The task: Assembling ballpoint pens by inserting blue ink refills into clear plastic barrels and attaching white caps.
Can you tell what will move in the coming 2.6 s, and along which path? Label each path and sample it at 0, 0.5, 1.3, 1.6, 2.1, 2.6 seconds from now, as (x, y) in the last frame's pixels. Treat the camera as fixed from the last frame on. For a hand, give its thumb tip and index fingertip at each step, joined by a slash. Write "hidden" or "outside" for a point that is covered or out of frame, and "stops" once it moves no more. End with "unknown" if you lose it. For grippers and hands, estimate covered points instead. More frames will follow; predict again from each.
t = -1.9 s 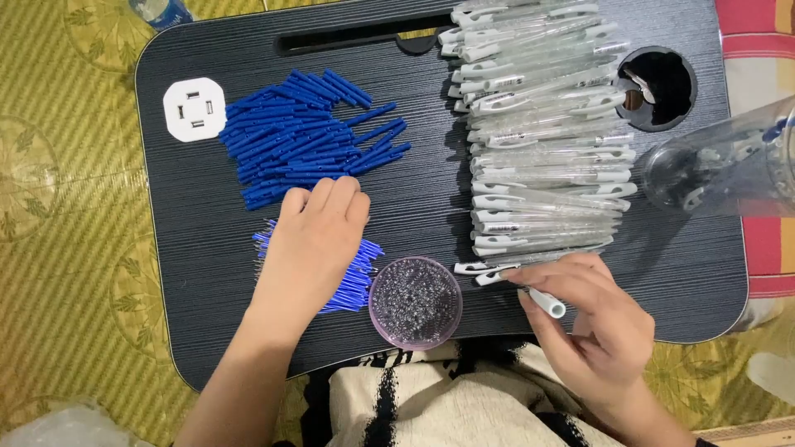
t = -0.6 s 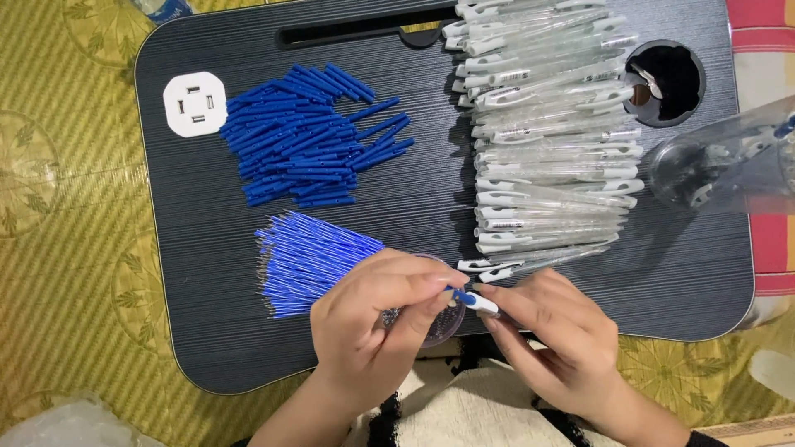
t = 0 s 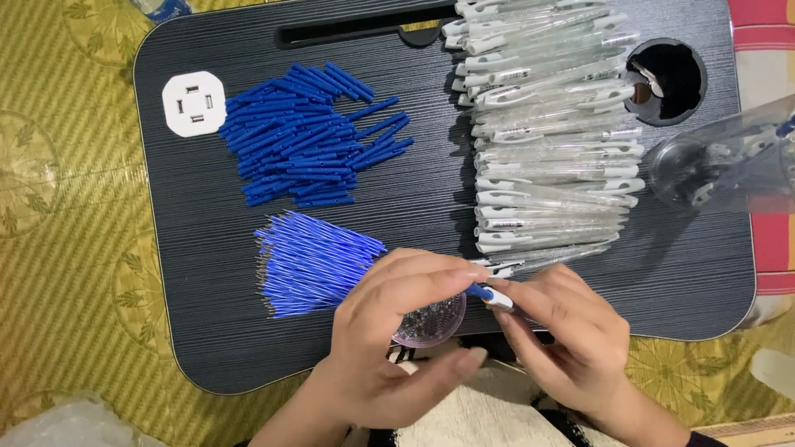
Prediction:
clear pen barrel with white clip: (502, 302) (510, 301) (529, 294) (533, 292) (527, 296) (494, 331)
dark blue pen plunger: (479, 292) (477, 296) (507, 295) (511, 290) (502, 295) hidden
left hand: (481, 354)/(467, 277) (470, 328)/(427, 305) (511, 404)/(507, 396) (487, 435)/(467, 422) (412, 296)/(429, 264) (469, 348)/(475, 329)
right hand: (497, 316)/(497, 286) (501, 311)/(505, 285) (519, 303)/(525, 277) (521, 301)/(529, 274) (517, 307)/(521, 279) (499, 339)/(484, 310)

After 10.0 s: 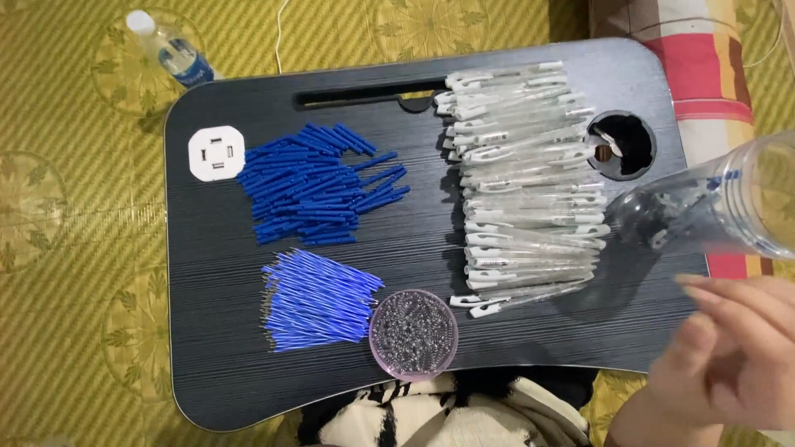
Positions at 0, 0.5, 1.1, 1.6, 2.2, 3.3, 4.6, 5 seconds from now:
clear pen barrel with white clip: hidden (518, 291) (524, 295) (537, 288) (541, 286) (495, 328) (535, 317) (508, 322)
right hand: (695, 312)/(706, 299) (529, 303)/(523, 267) (541, 307)/(535, 291) (548, 295)/(543, 282) (554, 298)/(549, 281) (499, 334)/(495, 317) (525, 321)/(528, 308) (497, 331)/(502, 314)

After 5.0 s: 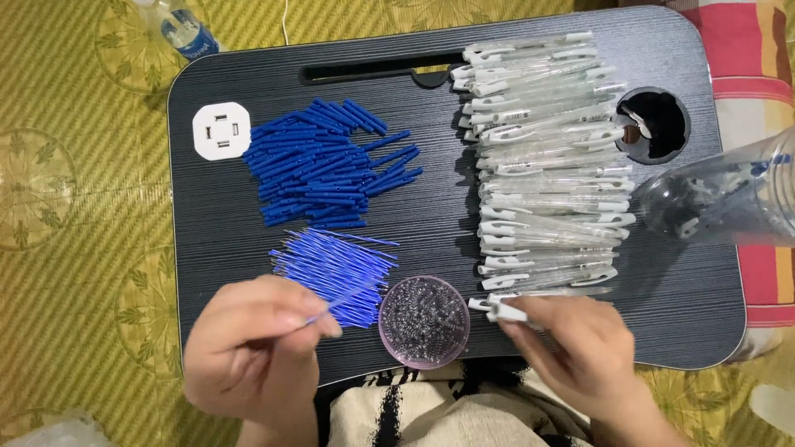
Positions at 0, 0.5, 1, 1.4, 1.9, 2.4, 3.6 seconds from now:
clear pen barrel with white clip: (519, 315) (498, 315) (508, 326) (542, 327) (538, 326) (534, 317) (507, 324)
thin blue ink refill: (335, 302) (386, 307) (436, 330) hidden hidden hidden hidden
dark blue pen plunger: hidden hidden hidden hidden (410, 190) (434, 221) (467, 299)
left hand: (310, 316)/(287, 321) (309, 310)/(299, 295) (398, 342)/(373, 328) (398, 243)/(400, 229) (413, 199)/(407, 175) (441, 229)/(441, 214) (465, 305)/(442, 285)
right hand: (507, 323)/(513, 307) (491, 326)/(495, 303) (509, 332)/(498, 308) (532, 332)/(532, 307) (532, 330)/(530, 310) (522, 319)/(522, 298) (502, 346)/(502, 315)

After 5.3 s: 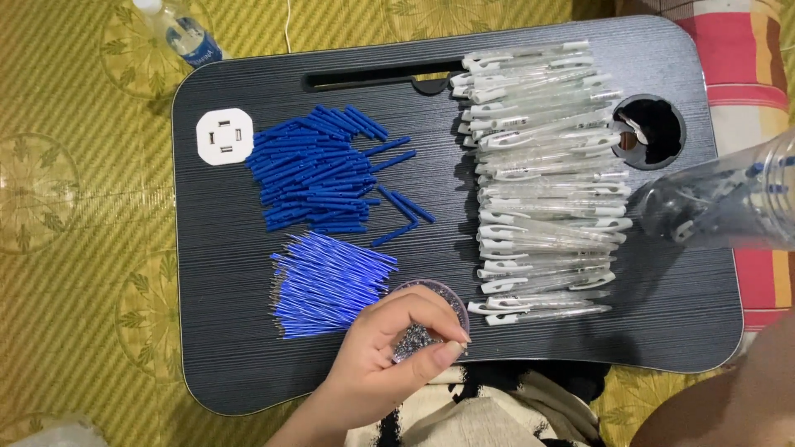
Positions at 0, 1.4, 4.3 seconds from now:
left hand: (454, 352)/(457, 341) (459, 369)/(460, 359) (427, 368)/(412, 353)

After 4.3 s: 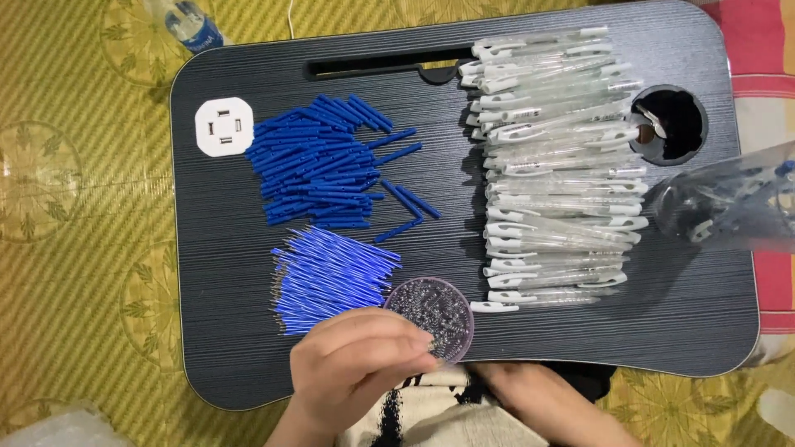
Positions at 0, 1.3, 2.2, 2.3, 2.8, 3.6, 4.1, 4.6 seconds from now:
clear pen barrel with white clip: hidden (572, 314) (562, 310) (559, 308) (500, 285) (494, 299) (530, 299) (581, 304)
thin blue ink refill: hidden hidden hidden hidden (318, 286) (373, 287) (540, 300) (546, 303)
dark blue pen plunger: (399, 230) (399, 230) (399, 230) (399, 230) (399, 230) (399, 230) (397, 230) (413, 251)
left hand: (435, 366)/(420, 351) (423, 307)/(416, 295) (393, 263)/(389, 254) (393, 264)/(388, 255) (244, 271)/(204, 280) (317, 280)/(278, 272) (403, 238)/(409, 223) (418, 245)/(432, 214)

